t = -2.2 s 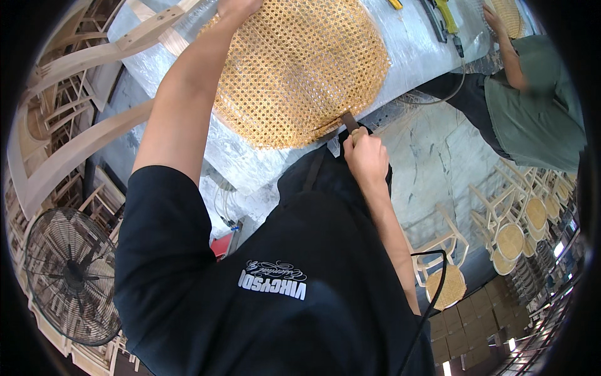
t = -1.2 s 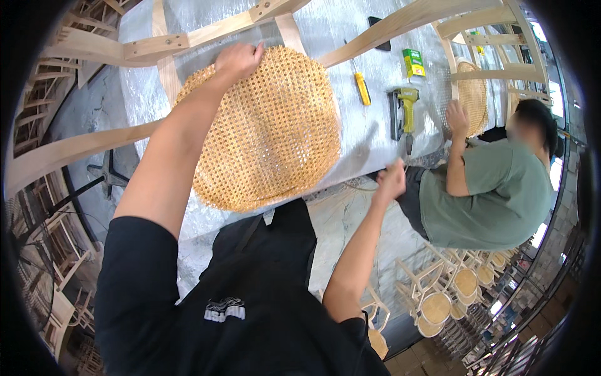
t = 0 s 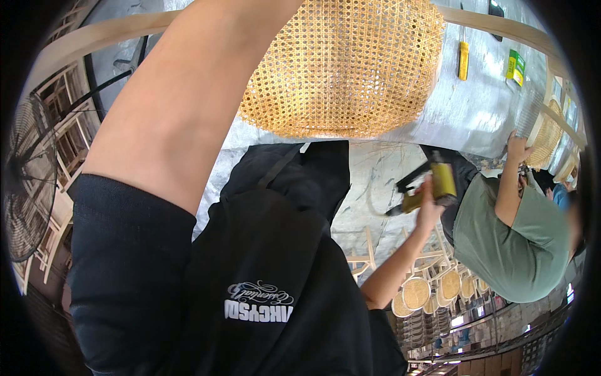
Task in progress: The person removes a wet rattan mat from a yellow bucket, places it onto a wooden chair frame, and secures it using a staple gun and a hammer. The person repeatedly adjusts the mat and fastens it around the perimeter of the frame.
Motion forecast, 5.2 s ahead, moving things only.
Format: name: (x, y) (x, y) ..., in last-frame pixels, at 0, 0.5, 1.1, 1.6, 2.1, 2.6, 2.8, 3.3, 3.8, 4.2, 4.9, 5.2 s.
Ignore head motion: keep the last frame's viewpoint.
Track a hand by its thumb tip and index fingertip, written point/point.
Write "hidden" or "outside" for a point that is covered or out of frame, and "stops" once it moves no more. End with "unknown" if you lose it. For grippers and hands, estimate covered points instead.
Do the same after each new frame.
woven rattan mat: (338, 56) (343, 64) (345, 66) (343, 66) (343, 67) (342, 68) (341, 67) (341, 69) (338, 68) (340, 70) (334, 66) (321, 62)
yellow-green pneumatic staple gun: (430, 185) (357, 159) (355, 154) (350, 155) (344, 154) (333, 153) (333, 152) (331, 152) (329, 157) (324, 152) (331, 180) (350, 196)
right hand: (424, 174)/(445, 163) (347, 160)/(360, 139) (344, 156)/(359, 132) (339, 155)/(352, 135) (333, 156)/(344, 138) (321, 156)/(333, 137) (318, 157)/(329, 142) (320, 148)/(324, 145) (316, 155)/(320, 149) (310, 152)/(319, 145) (319, 180)/(335, 167) (341, 195)/(361, 183)

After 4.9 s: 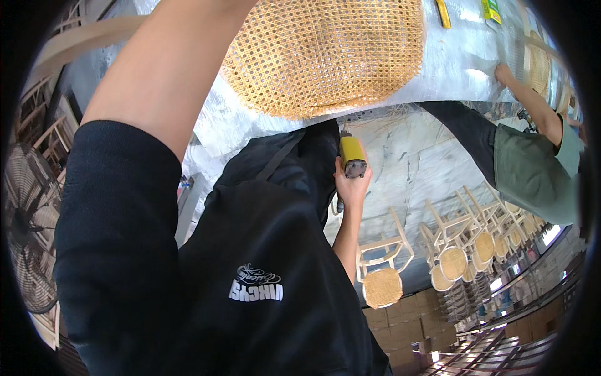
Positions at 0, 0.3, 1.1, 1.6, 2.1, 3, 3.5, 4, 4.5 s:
woven rattan mat: (324, 45) (310, 44) (314, 41) (314, 29) (316, 28) (322, 30) (330, 26) (321, 24) (316, 25)
yellow-green pneumatic staple gun: (352, 157) (380, 170) (392, 155) (432, 170) (467, 54) (475, 59) stops
right hand: (341, 161)/(353, 143) (366, 171)/(383, 154) (376, 163)/(391, 138) (418, 166)/(439, 156) (452, 60)/(462, 33) (406, 54)/(412, 32) stops

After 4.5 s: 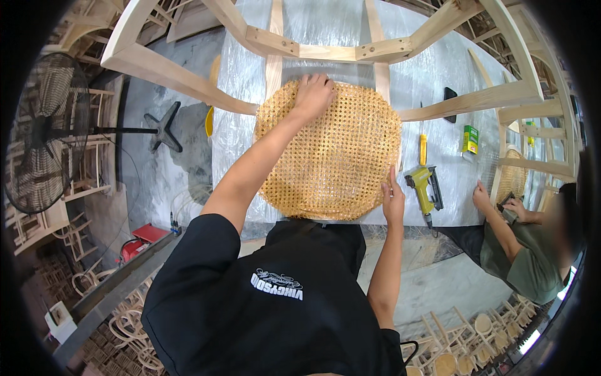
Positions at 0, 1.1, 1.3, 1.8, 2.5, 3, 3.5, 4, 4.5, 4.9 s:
wooden-handled flat chisel: (402, 165) (402, 165) hidden hidden hidden hidden hidden hidden (396, 163) (345, 105)
left hand: (335, 93)/(331, 81) (339, 94)/(329, 86) (340, 90)/(328, 82) (340, 90)/(331, 83) (340, 88)/(330, 83) (343, 86)/(336, 70) (337, 88)/(335, 82) (342, 88)/(341, 82) (341, 92)/(341, 88) (344, 94)/(344, 89)
right hand: (385, 182)/(393, 165) (384, 184)/(393, 165) (384, 183)/(392, 164) (385, 181)/(393, 164) (385, 181)/(394, 164) (403, 161)/(408, 146) (398, 155)/(402, 146) (396, 156)/(404, 149) (391, 172)/(404, 165) (349, 122)/(356, 104)

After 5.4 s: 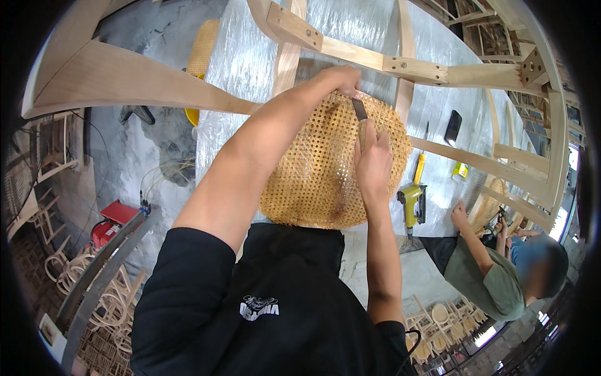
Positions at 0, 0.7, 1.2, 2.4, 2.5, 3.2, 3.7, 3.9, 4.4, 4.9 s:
wooden-handled flat chisel: (362, 120) (365, 111) (363, 111) (360, 98) (360, 99) (360, 114) (355, 101) (353, 94) (354, 112) (351, 110)
left hand: (356, 100)/(355, 93) (357, 99)/(356, 94) (357, 100)/(357, 94) (342, 94)/(348, 88) (340, 94)/(347, 89) (342, 102)/(337, 77) (340, 108)/(329, 86) (344, 109)/(332, 87) (342, 110)/(330, 89) (340, 108)/(338, 85)
right hand: (360, 139)/(369, 123) (365, 117)/(369, 109) (366, 122)/(369, 112) (368, 108)/(368, 109) (367, 108)/(367, 108) (359, 123)/(363, 112) (344, 109)/(347, 108) (360, 101)/(362, 96) (355, 123)/(358, 109) (352, 121)/(354, 113)

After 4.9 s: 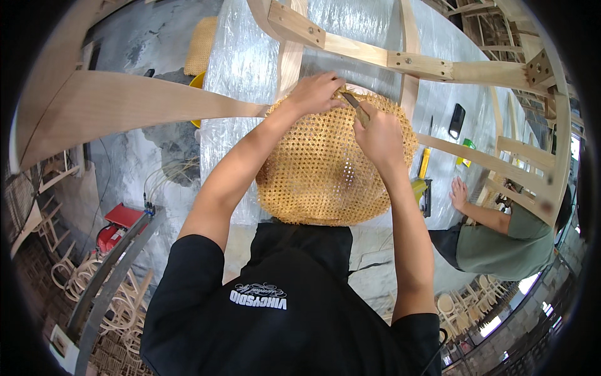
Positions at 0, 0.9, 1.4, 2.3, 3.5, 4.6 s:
wooden-handled flat chisel: (358, 109) (368, 102) (373, 120) hidden (380, 102) (367, 98)
left hand: (346, 106)/(343, 82) (335, 87)/(349, 86) (334, 88)/(345, 86) (332, 90)/(345, 90) (353, 113)/(370, 98) (276, 134)/(270, 131)
right hand: (359, 120)/(361, 112) (376, 106)/(377, 97) (370, 131)/(377, 128) (380, 106)/(380, 100) (378, 108)/(383, 102) (375, 106)/(375, 106)

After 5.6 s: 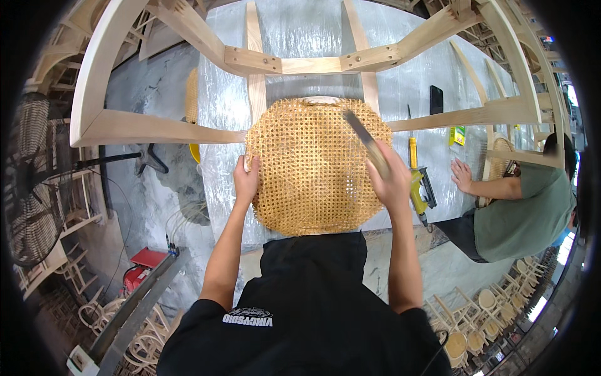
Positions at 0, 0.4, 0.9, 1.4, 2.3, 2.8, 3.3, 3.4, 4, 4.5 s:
yellow-green pneumatic staple gun: (420, 190) (420, 190) (417, 187) (419, 222) (345, 131) (342, 130) (340, 133) (338, 133) (335, 129) (329, 131)
wooden-handled flat chisel: (368, 144) (394, 191) (394, 191) (394, 191) hidden hidden hidden hidden hidden hidden
right hand: (368, 161)/(379, 139) (388, 194)/(397, 181) (408, 192)/(417, 185) (413, 209)/(423, 195) (339, 117)/(342, 115) (336, 115)/(338, 114) (335, 118)/(339, 116) (334, 118)/(337, 115) (329, 118)/(333, 115) (325, 118)/(326, 116)

